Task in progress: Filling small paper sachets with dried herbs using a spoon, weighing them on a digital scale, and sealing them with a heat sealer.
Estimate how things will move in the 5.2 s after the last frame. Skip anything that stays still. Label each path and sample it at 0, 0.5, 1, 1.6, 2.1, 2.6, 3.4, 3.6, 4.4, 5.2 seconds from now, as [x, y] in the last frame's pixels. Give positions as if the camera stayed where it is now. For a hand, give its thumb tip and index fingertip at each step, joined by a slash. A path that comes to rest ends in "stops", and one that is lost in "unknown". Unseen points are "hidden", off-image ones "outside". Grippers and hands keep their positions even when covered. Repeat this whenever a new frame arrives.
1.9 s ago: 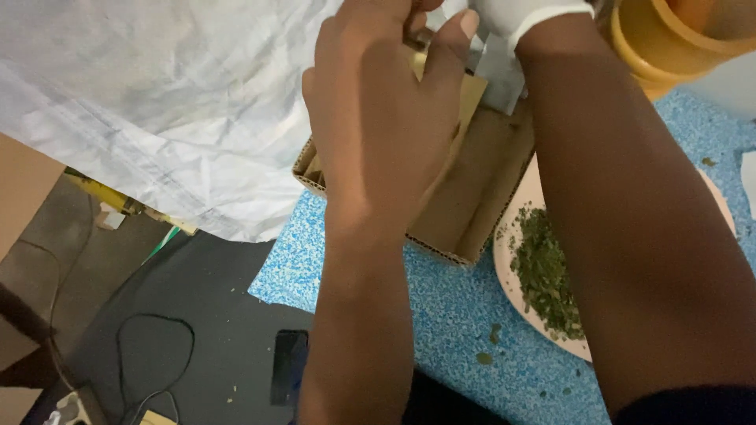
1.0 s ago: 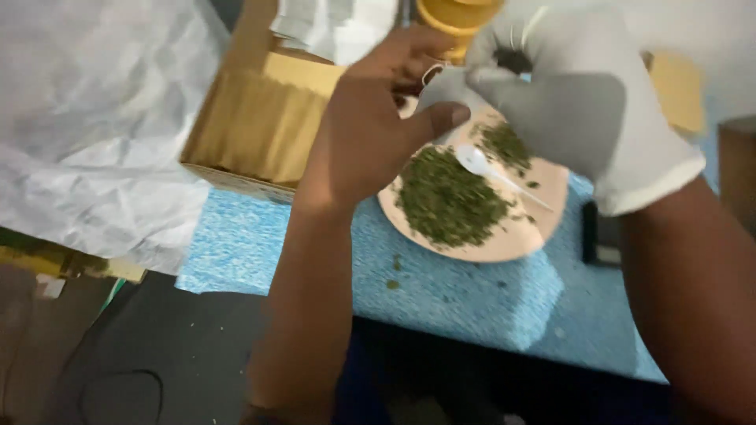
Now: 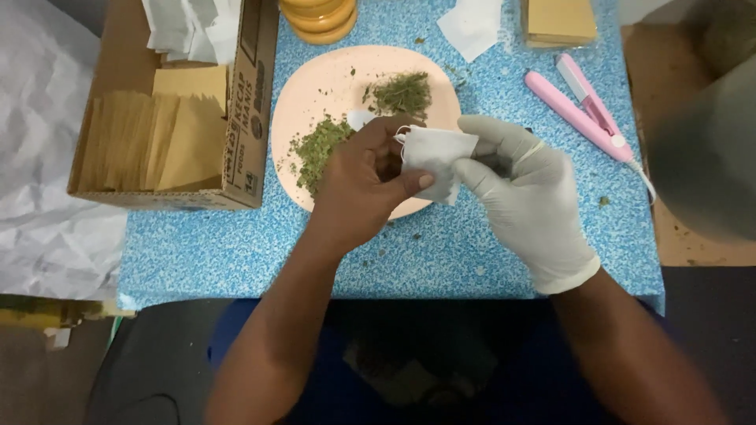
white paper herb sachet: [435, 159] [428, 165] [391, 145] [391, 148] [405, 159] [430, 170] [440, 165] [441, 161] [452, 157] [436, 164]
left hand: [430, 175]/[417, 124] [429, 183]/[423, 145] [388, 146]/[387, 127] [387, 149]/[387, 131] [403, 156]/[403, 148] [429, 174]/[428, 163] [404, 158]/[390, 158] [411, 164]/[398, 162] [458, 192]/[451, 177] [415, 168]/[404, 143]
right hand: [458, 166]/[460, 124] [444, 178]/[451, 119] [562, 177]/[533, 176] [547, 188]/[530, 184] [521, 168]/[513, 148] [446, 190]/[439, 154] [457, 184]/[452, 147] [457, 183]/[456, 144] [463, 176]/[469, 138] [449, 184]/[448, 143]

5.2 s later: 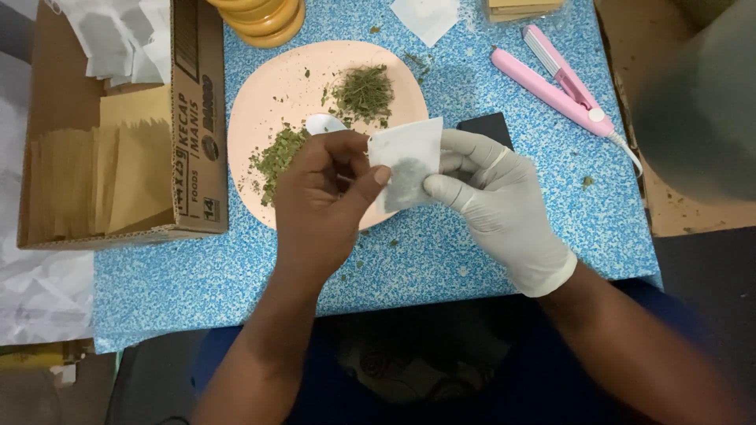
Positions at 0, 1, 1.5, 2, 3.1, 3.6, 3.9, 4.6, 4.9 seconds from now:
white paper herb sachet: [405, 164] [498, 121] [492, 125] stops
left hand: [383, 170]/[367, 145] [381, 177]/[362, 119] [380, 179]/[363, 123] [365, 169]/[346, 112] [363, 169]/[347, 115] stops
right hand: [422, 184]/[417, 138] [516, 135]/[507, 96] [510, 136]/[516, 105] [586, 79]/[585, 59] [606, 83]/[595, 60] [603, 82]/[593, 58] [605, 81]/[596, 53] [597, 80]/[588, 55] [591, 81]/[587, 57]

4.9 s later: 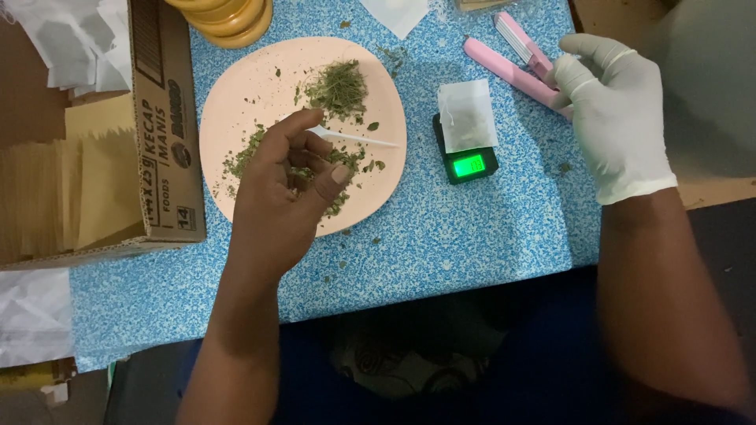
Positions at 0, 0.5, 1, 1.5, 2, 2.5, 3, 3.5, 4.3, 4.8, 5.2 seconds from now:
white paper herb sachet: [467, 116] [467, 116] [467, 116] [467, 115] [417, 111] [247, 141] [224, 146] [229, 150] [264, 161] [252, 151] [261, 145]
white plastic spoon: [334, 135] [334, 135] [334, 135] [334, 135] [334, 135] [334, 135] [337, 128] [316, 86] [319, 117] [324, 109] [328, 116]
left hand: [341, 168]/[319, 114] [341, 169]/[318, 112] [339, 167]/[318, 113] [337, 168]/[318, 114] [299, 160]/[275, 103] [238, 137]/[239, 113] [202, 132]/[197, 150] [213, 137]/[197, 173] [248, 140]/[271, 149] [250, 171]/[218, 105] [263, 162]/[233, 111]
right hand: [562, 64]/[557, 39] [554, 64]/[552, 41] [497, 74]/[472, 52] [490, 77]/[474, 55] [437, 87]/[430, 48] [317, 113]/[298, 66] [346, 135]/[359, 129] [352, 91]/[347, 83] [347, 107]/[343, 110] [352, 98]/[353, 108] [352, 107]/[355, 108]

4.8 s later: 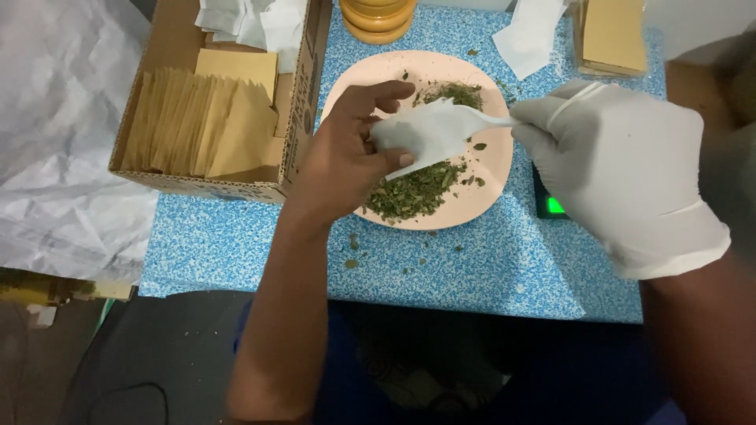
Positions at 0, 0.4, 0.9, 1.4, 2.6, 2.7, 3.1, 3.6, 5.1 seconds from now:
white paper herb sachet: [418, 137] [426, 135] [431, 138] [435, 127] [434, 127] [430, 126] [422, 121] [416, 111] [453, 99]
white plastic spoon: [488, 120] [481, 127] [479, 138] [481, 131] [479, 136] [477, 134] [487, 129] [510, 116] [435, 131]
left hand: [406, 154]/[405, 91] [419, 150]/[413, 99] [418, 142]/[422, 117] [410, 133]/[416, 112] [410, 131]/[414, 109] [408, 130]/[409, 109] [399, 127]/[399, 102] [392, 121]/[388, 96] [442, 137]/[451, 119]
right hand: [524, 118]/[512, 127] [514, 126]/[506, 127] [496, 137]/[493, 134] [507, 131]/[498, 133] [507, 138]/[496, 138] [507, 140]/[497, 138] [514, 138]/[502, 130] [548, 129]/[533, 120] [486, 113]/[473, 103]

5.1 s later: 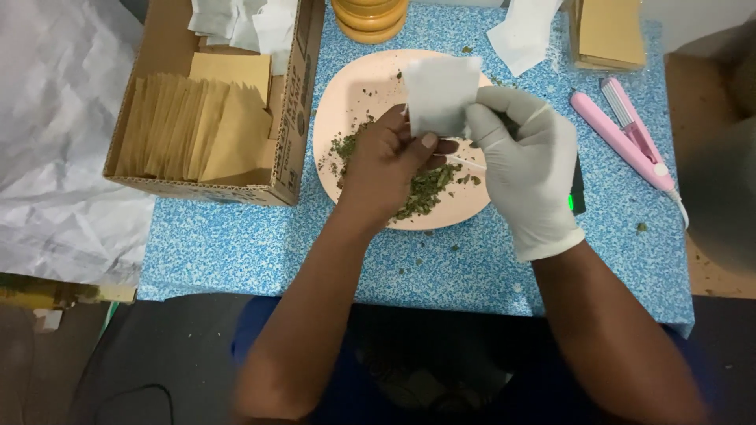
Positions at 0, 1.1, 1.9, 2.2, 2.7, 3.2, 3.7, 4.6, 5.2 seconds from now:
white paper herb sachet: [442, 98] [456, 124] [455, 134] [468, 144] [476, 159] stops
left hand: [433, 136]/[442, 117] [435, 129]/[418, 95] [435, 131]/[441, 124] [450, 144]/[450, 146] [464, 158]/[464, 159] [468, 155]/[470, 150] [466, 157]/[467, 151] [466, 157]/[467, 149] [464, 159]/[464, 158]
right hand: [474, 111]/[462, 101] [467, 139]/[464, 127] [496, 148]/[483, 133] [597, 155]/[588, 131] [582, 178]/[570, 149] [581, 178]/[567, 148] [585, 181]/[565, 150] [602, 190]/[583, 163] [595, 194]/[575, 168]

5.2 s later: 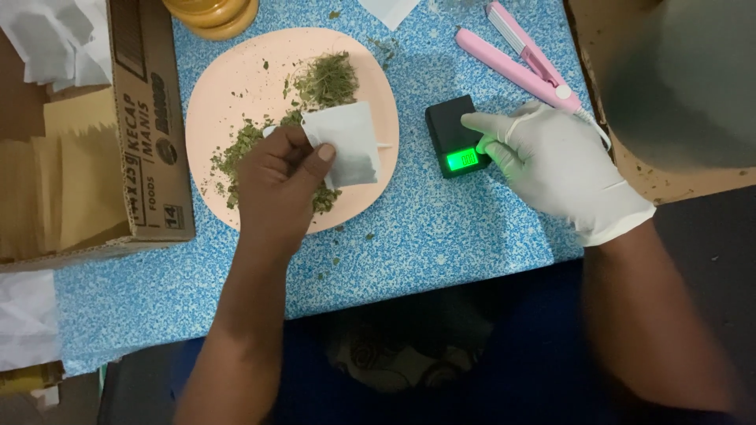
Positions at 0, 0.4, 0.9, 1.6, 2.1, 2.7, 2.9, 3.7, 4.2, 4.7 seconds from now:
white paper herb sachet: [343, 145] [375, 153] [393, 152] [464, 104] [453, 111] [409, 133] [384, 149] [338, 137] stops
left hand: [329, 147]/[331, 146] [359, 158]/[360, 155] [378, 167]/[374, 152] [352, 157]/[352, 143] [352, 156]/[350, 142] [371, 165]/[369, 127] [376, 165]/[372, 136] [327, 146]/[322, 138] [327, 147]/[324, 136] [325, 147]/[322, 129]
right hand: [490, 142]/[468, 118] [423, 166]/[415, 121] [414, 159]/[410, 107] [489, 115]/[474, 48] [479, 112]/[482, 67] [437, 147]/[433, 90] [417, 160]/[414, 101] [491, 131]/[451, 97] [504, 141]/[452, 99] [499, 141]/[450, 98]

